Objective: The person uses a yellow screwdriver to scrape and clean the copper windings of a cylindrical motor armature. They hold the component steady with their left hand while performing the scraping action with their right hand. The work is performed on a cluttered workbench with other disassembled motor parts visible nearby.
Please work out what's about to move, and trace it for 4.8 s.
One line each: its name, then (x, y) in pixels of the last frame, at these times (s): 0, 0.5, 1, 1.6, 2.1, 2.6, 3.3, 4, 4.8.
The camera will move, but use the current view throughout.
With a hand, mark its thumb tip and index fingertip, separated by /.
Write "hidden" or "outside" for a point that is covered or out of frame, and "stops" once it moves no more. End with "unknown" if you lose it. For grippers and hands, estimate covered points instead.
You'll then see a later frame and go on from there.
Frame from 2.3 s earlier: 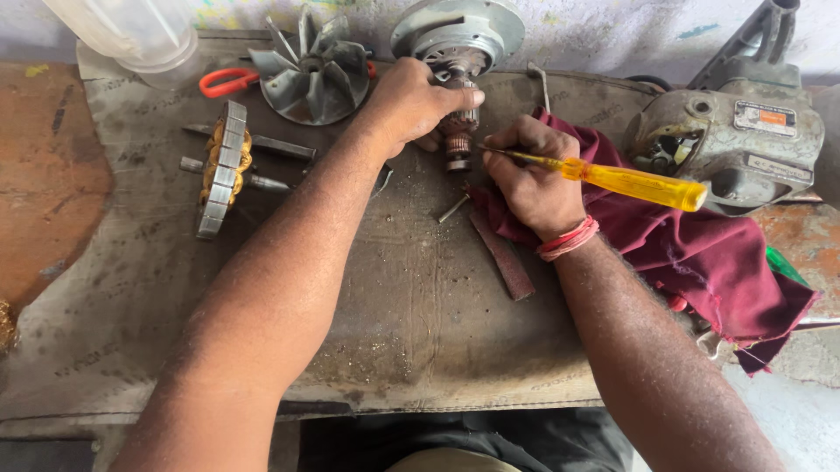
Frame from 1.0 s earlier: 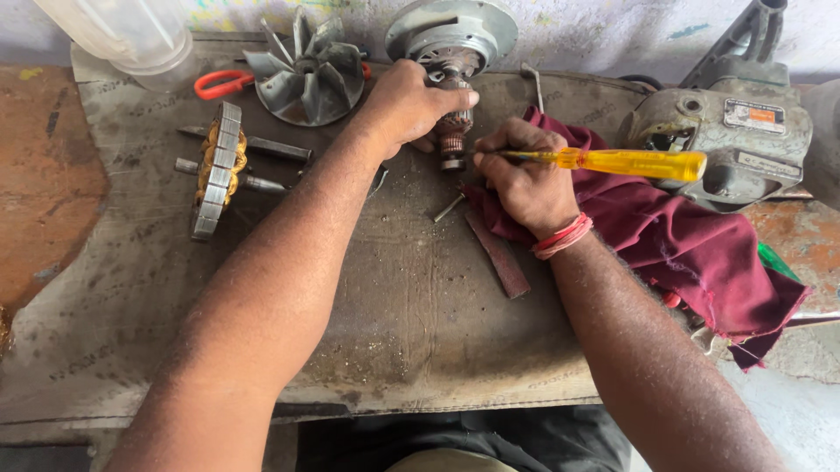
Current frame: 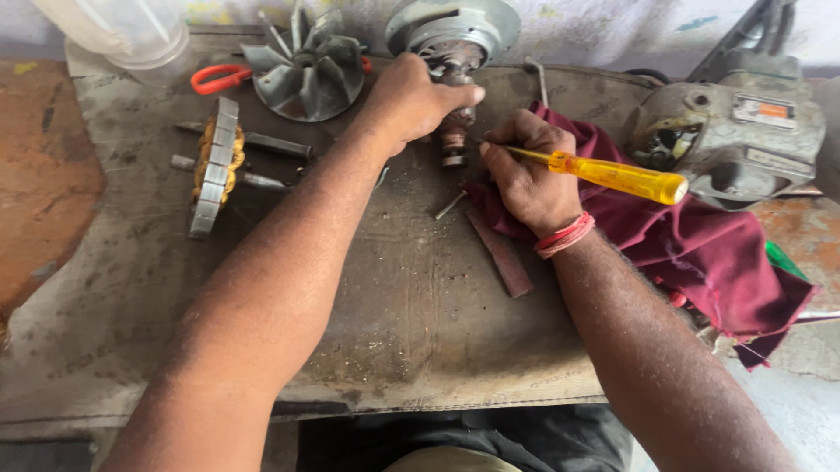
yellow-handled screwdriver: (587, 168) (592, 172) (596, 160) (591, 164) (597, 153) (600, 150) (601, 145) (598, 149) (603, 141)

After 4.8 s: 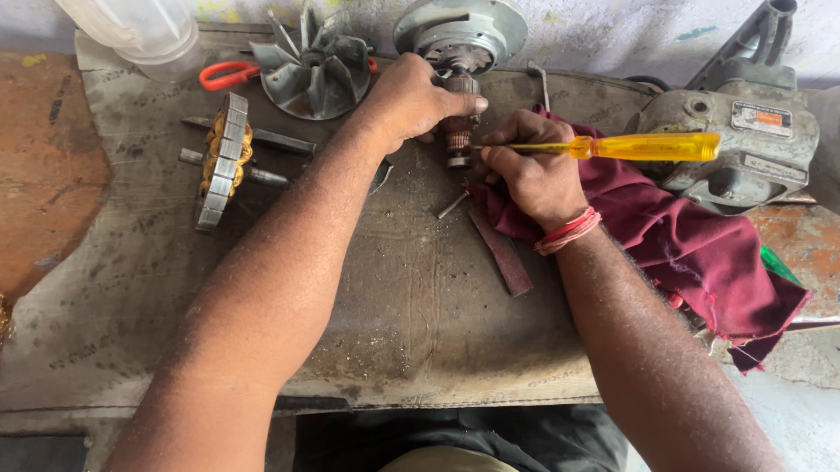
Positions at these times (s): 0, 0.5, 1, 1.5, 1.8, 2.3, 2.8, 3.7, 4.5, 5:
yellow-handled screwdriver: (601, 147) (598, 144) (598, 146) (597, 149) (587, 143) (543, 43) outside (413, 50) (429, 57) (442, 48)
left hand: (480, 107)/(451, 108) (481, 108)/(453, 104) (481, 108)/(450, 105) (479, 108)/(449, 109) (480, 109)/(446, 108) (508, 108)/(491, 88) outside (461, 106)/(450, 89) (460, 118)/(454, 103) (463, 122)/(461, 110)
right hand: (486, 150)/(489, 148) (485, 150)/(489, 148) (484, 151)/(488, 149) (484, 151)/(488, 149) (481, 157)/(485, 153) (480, 122)/(480, 118) (477, 81)/(491, 83) (465, 98)/(477, 82) stops

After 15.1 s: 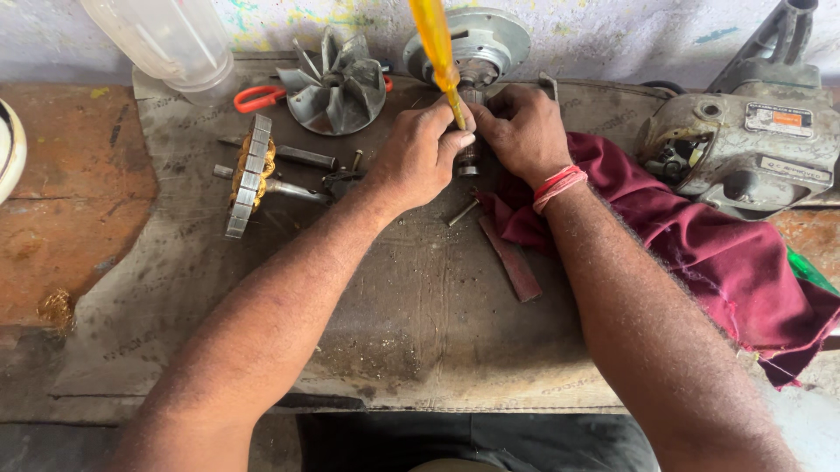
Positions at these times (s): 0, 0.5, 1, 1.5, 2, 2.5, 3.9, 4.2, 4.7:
yellow-handled screwdriver: (442, 67) (445, 68) (444, 67) (439, 67) (426, 69) (441, 75) stops

